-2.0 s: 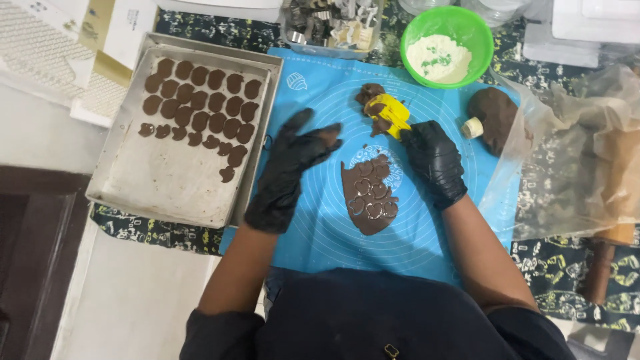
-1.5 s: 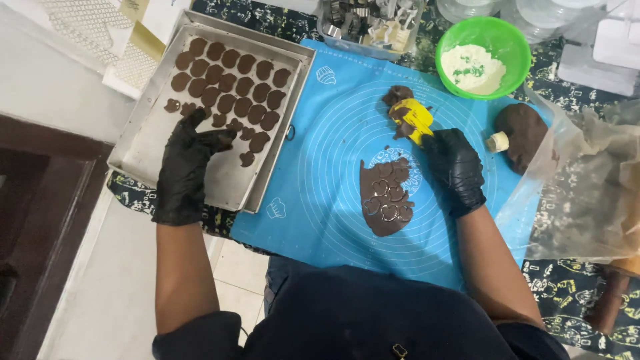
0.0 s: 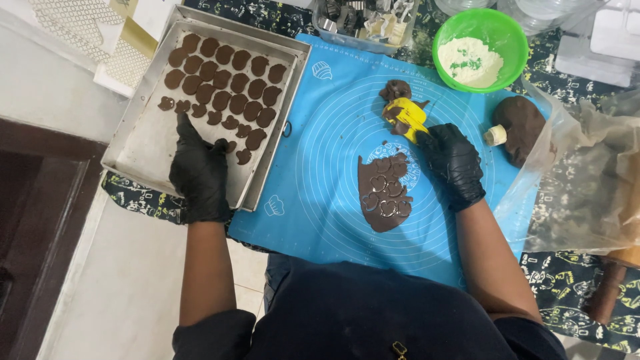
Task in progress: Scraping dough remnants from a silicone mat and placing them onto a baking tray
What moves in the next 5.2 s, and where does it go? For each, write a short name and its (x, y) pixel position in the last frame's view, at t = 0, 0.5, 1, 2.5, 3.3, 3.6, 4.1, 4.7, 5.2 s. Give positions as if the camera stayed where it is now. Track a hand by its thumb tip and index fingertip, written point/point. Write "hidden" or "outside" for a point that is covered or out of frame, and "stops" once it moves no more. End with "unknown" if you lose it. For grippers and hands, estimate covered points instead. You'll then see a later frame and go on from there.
yellow spatula: (408, 116) (408, 116) (408, 116) (535, 102) (439, 118) (433, 138) (474, 125) (479, 127) (450, 144)
chocolate dough scrap: (393, 111) (392, 112) (393, 112) (533, 73) (444, 102) (423, 109) (434, 125) stops
left hand: (222, 141)/(183, 117) (229, 145)/(216, 143) (228, 143)/(221, 142) (368, 136)/(359, 101) (395, 127)/(399, 95) (383, 122)/(390, 89) (397, 97)/(412, 62) (390, 107)/(402, 77) (474, 184)/(478, 131)
right hand: (417, 141)/(428, 131) (415, 139)/(428, 132) (415, 141)/(428, 132) (520, 143)/(525, 137) (437, 160)/(437, 142) (443, 175)/(441, 155) (472, 156)/(477, 144) (469, 162)/(474, 148) (460, 173)/(446, 175)

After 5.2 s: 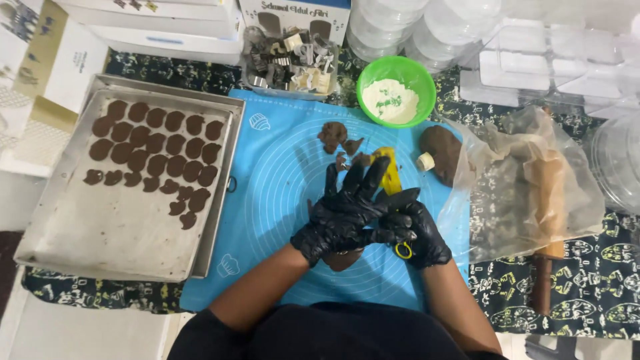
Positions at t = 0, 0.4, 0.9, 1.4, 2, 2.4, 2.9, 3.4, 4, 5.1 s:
yellow spatula: (387, 172) (385, 188) (400, 172) (406, 168) (346, 164) (360, 131) (360, 130) (352, 119) (335, 152) (368, 152)
left hand: (407, 215)/(401, 166) (385, 202)/(383, 162) (368, 174)/(366, 139) (315, 144)/(328, 116) (298, 160)/(347, 150) (223, 143)/(283, 107) (239, 131)/(291, 109) (255, 131)/(298, 114) (266, 130)/(303, 116) (259, 132)/(302, 116)
right hand: (400, 198)/(389, 202) (396, 201)/(388, 217) (409, 193)/(395, 204) (409, 190)/(398, 191) (368, 187)/(361, 176) (365, 155)/(369, 144) (369, 141)/(374, 132) (357, 153)/(363, 124) (357, 173)/(353, 154) (384, 179)/(383, 164)

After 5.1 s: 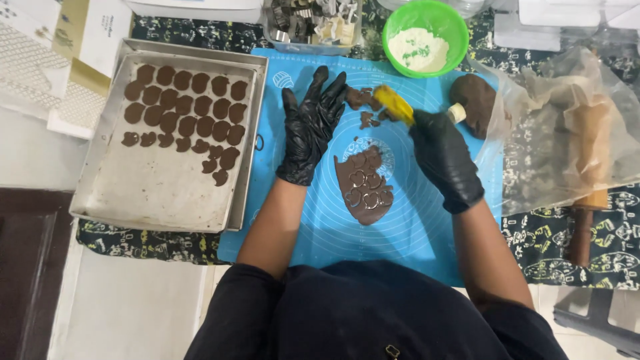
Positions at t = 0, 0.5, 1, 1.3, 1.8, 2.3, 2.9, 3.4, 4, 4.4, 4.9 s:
yellow spatula: (394, 104) (395, 141) (383, 141) (392, 154) (396, 165) (402, 144) (409, 128) (398, 138) (408, 130) stops
small chocolate dough cutout: hidden hidden hidden (375, 160) (376, 161) (380, 136) (375, 134) (374, 143) (213, 134) (189, 161) (189, 162)
left hand: (284, 89)/(326, 71) (300, 91)/(336, 78) (303, 96)/(331, 76) (312, 103)/(329, 77) (326, 117)/(324, 79) (360, 148)/(362, 136) (361, 146)/(360, 121) (370, 143)/(375, 123) (207, 143)/(198, 120) (205, 163)/(174, 144) (194, 159)/(166, 150)
right hand: (410, 131)/(409, 115) (411, 170)/(410, 149) (395, 164)/(400, 154) (405, 173)/(407, 160) (411, 182)/(410, 171) (413, 163)/(413, 156) (418, 154)/(425, 147) (411, 161)/(418, 151) (416, 160)/(425, 147) stops

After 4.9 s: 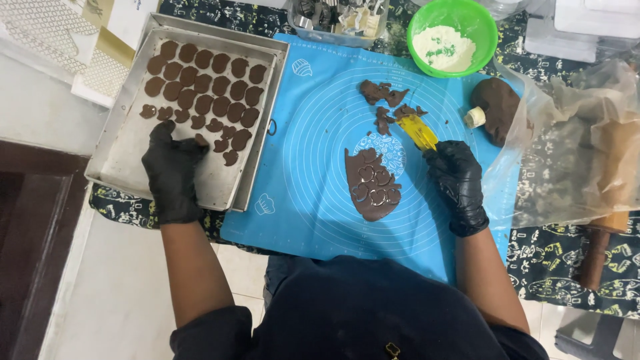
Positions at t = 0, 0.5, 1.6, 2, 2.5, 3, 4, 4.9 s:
yellow spatula: (418, 132) (418, 132) (418, 134) (410, 140) (397, 146) (380, 142) (385, 154) (392, 163)
left hand: (206, 138)/(180, 126) (194, 149)/(164, 134) (207, 142)/(194, 144) (211, 132)/(203, 133) (358, 104)/(341, 86) (351, 119)/(327, 86) (356, 131)/(344, 96) (360, 134)/(364, 112)
right hand: (426, 158)/(437, 148) (425, 158)/(436, 149) (424, 161)/(436, 151) (424, 162)/(432, 151) (410, 170)/(416, 156) (393, 171)/(401, 144) (395, 167)/(400, 160) (403, 178)/(408, 166)

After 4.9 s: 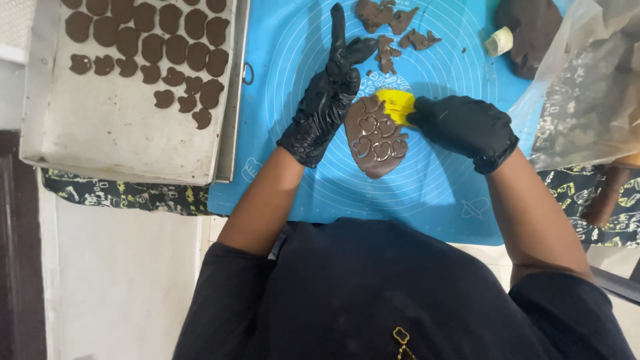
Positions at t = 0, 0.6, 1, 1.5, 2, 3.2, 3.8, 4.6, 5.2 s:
yellow spatula: (397, 105) (396, 110) (397, 114) (398, 113) (399, 111) (401, 95) (400, 91) stops
small chocolate dough cutout: hidden hidden hidden hidden hidden hidden (372, 92) (129, 89) (130, 98)
ragged chocolate dough piece: (372, 106) (370, 106) (372, 110) (373, 110) (375, 109) (383, 94) (384, 95) (372, 95) (372, 96)
left hand: (360, 73)/(364, 42) (354, 67)/(360, 39) (359, 73)/(363, 43) (359, 70)/(347, 22) (357, 72)/(346, 36) (386, 80)/(376, 42) (390, 72)/(369, 30) (134, 92)/(111, 61) (142, 100)/(111, 68)
right hand: (411, 123)/(414, 106) (402, 116)/(407, 111) (409, 121)/(408, 111) (404, 119)/(427, 112) (405, 118)/(423, 104) (409, 105)/(426, 96) (412, 107)/(426, 99) (403, 102)/(422, 96) (403, 103)/(422, 96)

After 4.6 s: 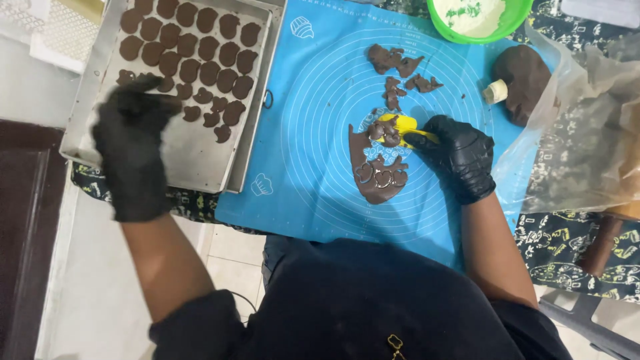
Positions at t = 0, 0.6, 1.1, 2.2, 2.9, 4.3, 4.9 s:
yellow spatula: (402, 127) (401, 127) (403, 128) (417, 113) (418, 108) (424, 102) (423, 102)
small chocolate dough cutout: (390, 137) (390, 139) (392, 139) (400, 114) (402, 110) (149, 97) (153, 102)
ragged chocolate dough piece: (380, 130) (380, 131) (381, 132) (393, 104) (395, 95) (408, 89) (406, 91)
left hand: (174, 107)/(161, 80) (177, 114)/(157, 85) (162, 101)/(152, 86) (373, 122)/(378, 95) (398, 118)/(386, 105) (158, 101)/(142, 88) (137, 102)/(125, 99)
right hand: (408, 138)/(425, 135) (408, 139)/(426, 135) (408, 139)/(426, 137) (424, 124)/(435, 121) (419, 122)/(433, 122) (436, 119)/(443, 118) (435, 120)/(443, 119)

